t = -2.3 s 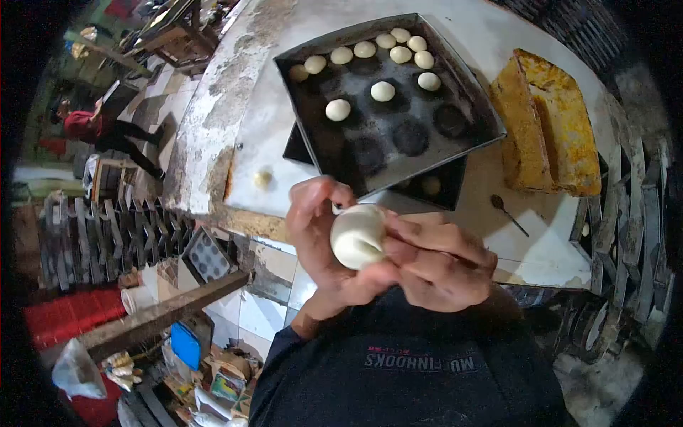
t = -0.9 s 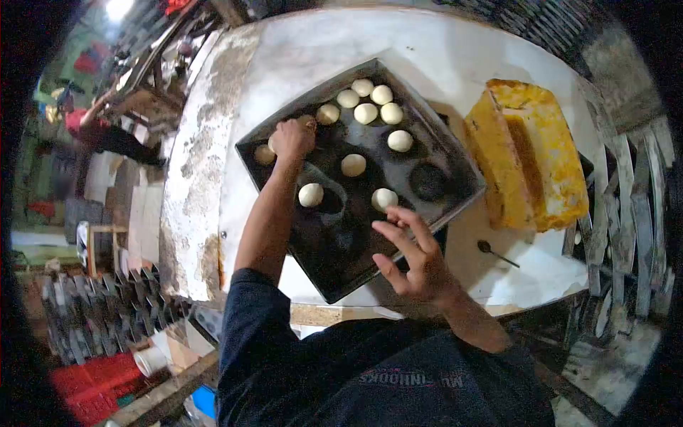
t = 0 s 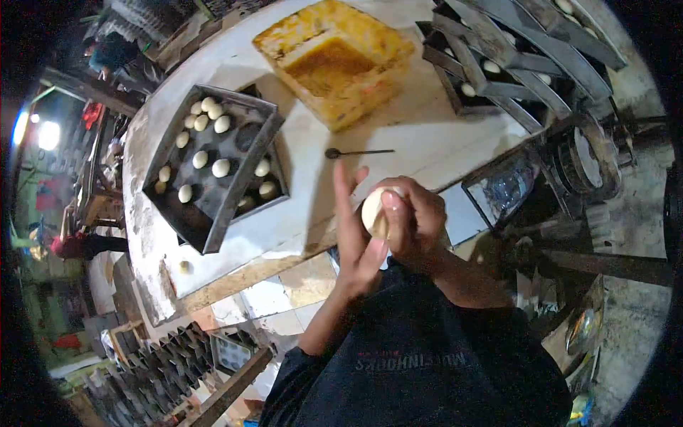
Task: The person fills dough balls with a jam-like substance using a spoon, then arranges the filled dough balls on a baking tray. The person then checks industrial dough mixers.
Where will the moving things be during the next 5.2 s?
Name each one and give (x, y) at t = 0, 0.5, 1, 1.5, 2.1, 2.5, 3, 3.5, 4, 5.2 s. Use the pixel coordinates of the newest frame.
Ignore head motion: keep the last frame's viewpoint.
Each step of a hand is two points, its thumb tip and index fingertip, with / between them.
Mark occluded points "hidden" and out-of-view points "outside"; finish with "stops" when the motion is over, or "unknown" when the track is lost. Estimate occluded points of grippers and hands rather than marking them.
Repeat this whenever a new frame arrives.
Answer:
metal spoon: (356, 153) (356, 153) (338, 99) (305, 76) (307, 71) (310, 66) (329, 138) (340, 148) stops
pale dough ball: (379, 211) (346, 196) (269, 146) (259, 147) (264, 129) (279, 100) (288, 158) (304, 156) (347, 246) (190, 242)
left hand: (379, 214)/(368, 178) (328, 198)/(341, 188) (250, 143)/(263, 137) (243, 143)/(254, 140) (250, 123)/(256, 120) (256, 91)/(271, 86) (270, 154)/(280, 147) (313, 152)/(287, 144) (355, 273)/(347, 242) (173, 210)/(175, 220)
right hand: (383, 200)/(375, 183) (347, 154)/(340, 153) (352, 97)/(345, 95) (310, 69)/(314, 71) (307, 63)/(312, 70) (319, 62)/(322, 71) (355, 148)/(334, 134) (311, 143)/(311, 135) (367, 246)/(367, 221) (174, 226)/(169, 217)

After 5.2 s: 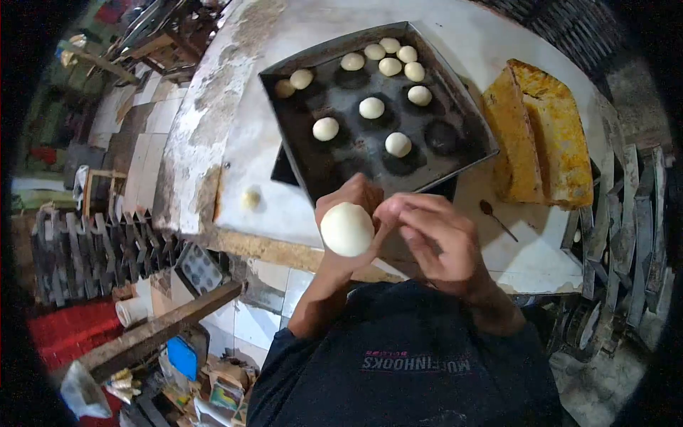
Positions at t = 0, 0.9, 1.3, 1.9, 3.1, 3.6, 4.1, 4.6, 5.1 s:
metal spoon: (496, 219) (496, 219) (496, 219) (496, 219) (565, 138) (561, 144) (557, 152) (505, 217) (496, 227)
pale dough ball: (347, 228) (441, 130) stops
pale dough ball: (352, 62) (352, 62) (415, 87) (559, 314) (502, 193) (482, 176) (524, 158) (482, 209) (525, 278)
left hand: (401, 207)/(380, 211) (351, 70)/(339, 74) (422, 101)/(410, 79) (561, 320)/(570, 293) (507, 194)/(495, 175) (486, 174)/(470, 164) (529, 153)/(523, 146) (482, 208)/(482, 198) (534, 297)/(523, 265)
right hand: (404, 241)/(396, 217) (431, 142)/(439, 103) (467, 164)/(463, 148) (566, 315)/(571, 298) (571, 153)/(567, 147) (514, 133)/(512, 133) (568, 162)/(561, 167) (517, 241)/(516, 220) (529, 301)/(539, 284)

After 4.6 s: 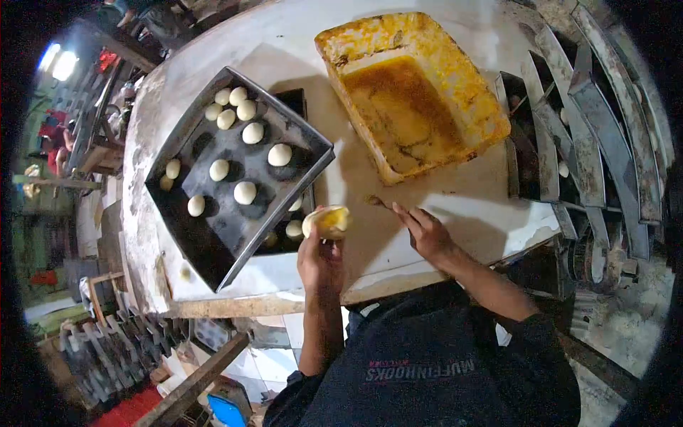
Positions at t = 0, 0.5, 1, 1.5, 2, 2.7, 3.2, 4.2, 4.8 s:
pale dough ball: (327, 222) (381, 288) (357, 392) (213, 370) (174, 307) (213, 242) (220, 238) stops
pale dough ball: (173, 168) (173, 168) (173, 168) (173, 168) (173, 168) (173, 168) (173, 167) (189, 336) (274, 345)
pale dough ball: (166, 183) (166, 183) (166, 183) (166, 183) (166, 183) (166, 183) (171, 177) (167, 258) (175, 251)
left hand: (310, 227)/(321, 211) (412, 307)/(367, 278) (377, 413)/(364, 405) (198, 399)/(208, 374) (154, 295)/(156, 294) (182, 302)/(171, 292) (202, 261)/(192, 255) (184, 344)/(185, 333) (275, 375)/(253, 342)
right hand: (413, 227)/(396, 207) (387, 321)/(396, 297) (375, 417)/(373, 396) (209, 382)/(200, 371) (174, 303)/(168, 296) (204, 269)/(196, 241) (171, 183)/(160, 181) (167, 275)/(159, 266) (291, 361)/(278, 354)

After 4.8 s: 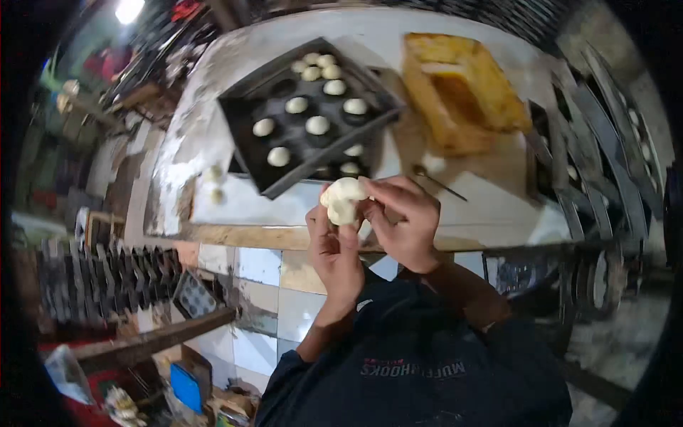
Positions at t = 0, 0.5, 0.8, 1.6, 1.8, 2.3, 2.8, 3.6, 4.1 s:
metal spoon: (437, 181) (437, 181) (437, 181) (452, 74) (429, 86) (439, 80) (421, 86) (442, 118) (431, 170)
pale dough ball: (345, 201) (476, 246) (435, 204) (390, 144) (396, 139) (393, 119) (375, 135) (411, 121) (380, 168)
left hand: (343, 220)/(326, 190) (498, 250)/(494, 224) (443, 198)/(444, 201) (385, 127)/(388, 131) (388, 121)/(391, 128) (391, 103)/(389, 105) (377, 113)/(363, 117) (398, 95)/(407, 99) (368, 156)/(374, 155)
right hand: (363, 212)/(361, 189) (495, 231)/(487, 226) (457, 180)/(452, 170) (465, 82)/(463, 79) (442, 92)/(442, 95) (449, 78)/(445, 83) (432, 86)/(438, 93) (465, 122)/(455, 114) (443, 181)/(438, 166)

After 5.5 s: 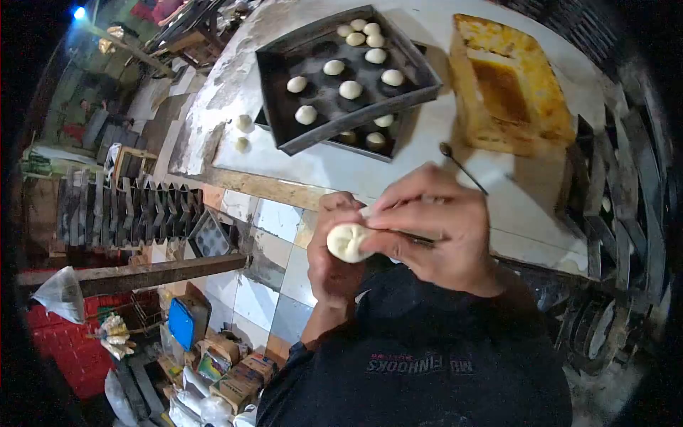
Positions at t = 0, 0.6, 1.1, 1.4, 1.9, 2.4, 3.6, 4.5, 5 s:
metal spoon: (461, 167) (461, 167) (461, 167) (461, 167) (461, 167) (461, 167) (497, 127) (472, 95) (494, 92)
pale dough ball: (349, 241) (240, 130) (276, 94) (280, 79) (285, 61) stops
pale dough ball: (355, 38) (355, 38) (355, 38) (355, 38) (354, 39) (309, 102) (398, 138) (412, 106) (442, 92)
left hand: (315, 265)/(349, 217) (244, 90)/(243, 88) (273, 93)/(275, 87) (271, 87)/(266, 77) (282, 90)/(277, 83) (298, 95)/(298, 79) (385, 116)/(404, 116) (409, 84)/(417, 87) (433, 63)/(445, 72)
right hand: (377, 247)/(379, 207) (239, 113)/(243, 108) (252, 71)/(250, 69) (280, 74)/(277, 60) (348, 36)/(345, 18) (293, 86)/(297, 66) (509, 139)/(507, 130) (478, 90)/(478, 97) (503, 94)/(499, 93)

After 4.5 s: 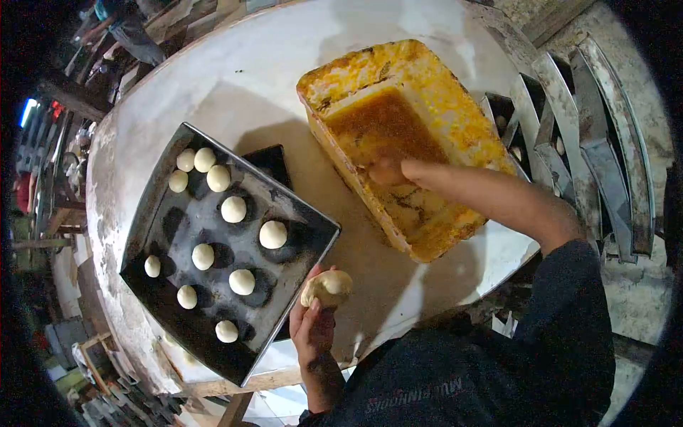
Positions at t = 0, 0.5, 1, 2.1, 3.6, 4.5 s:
metal spoon: (366, 168) (422, 229) (398, 277) hidden hidden hidden
pale dough ball: (327, 288) (356, 269) (363, 296) (447, 376) (208, 410) (208, 348)
left hand: (318, 302)/(318, 268) (337, 286)/(349, 251) (353, 318)/(363, 287) (474, 405)/(431, 379) outside/(204, 424) (224, 339)/(213, 337)
right hand: (374, 165)/(375, 168) (443, 248)/(433, 238) (429, 296)/(415, 284) (486, 398)/(492, 395) outside/(192, 420) (169, 374)/(165, 360)

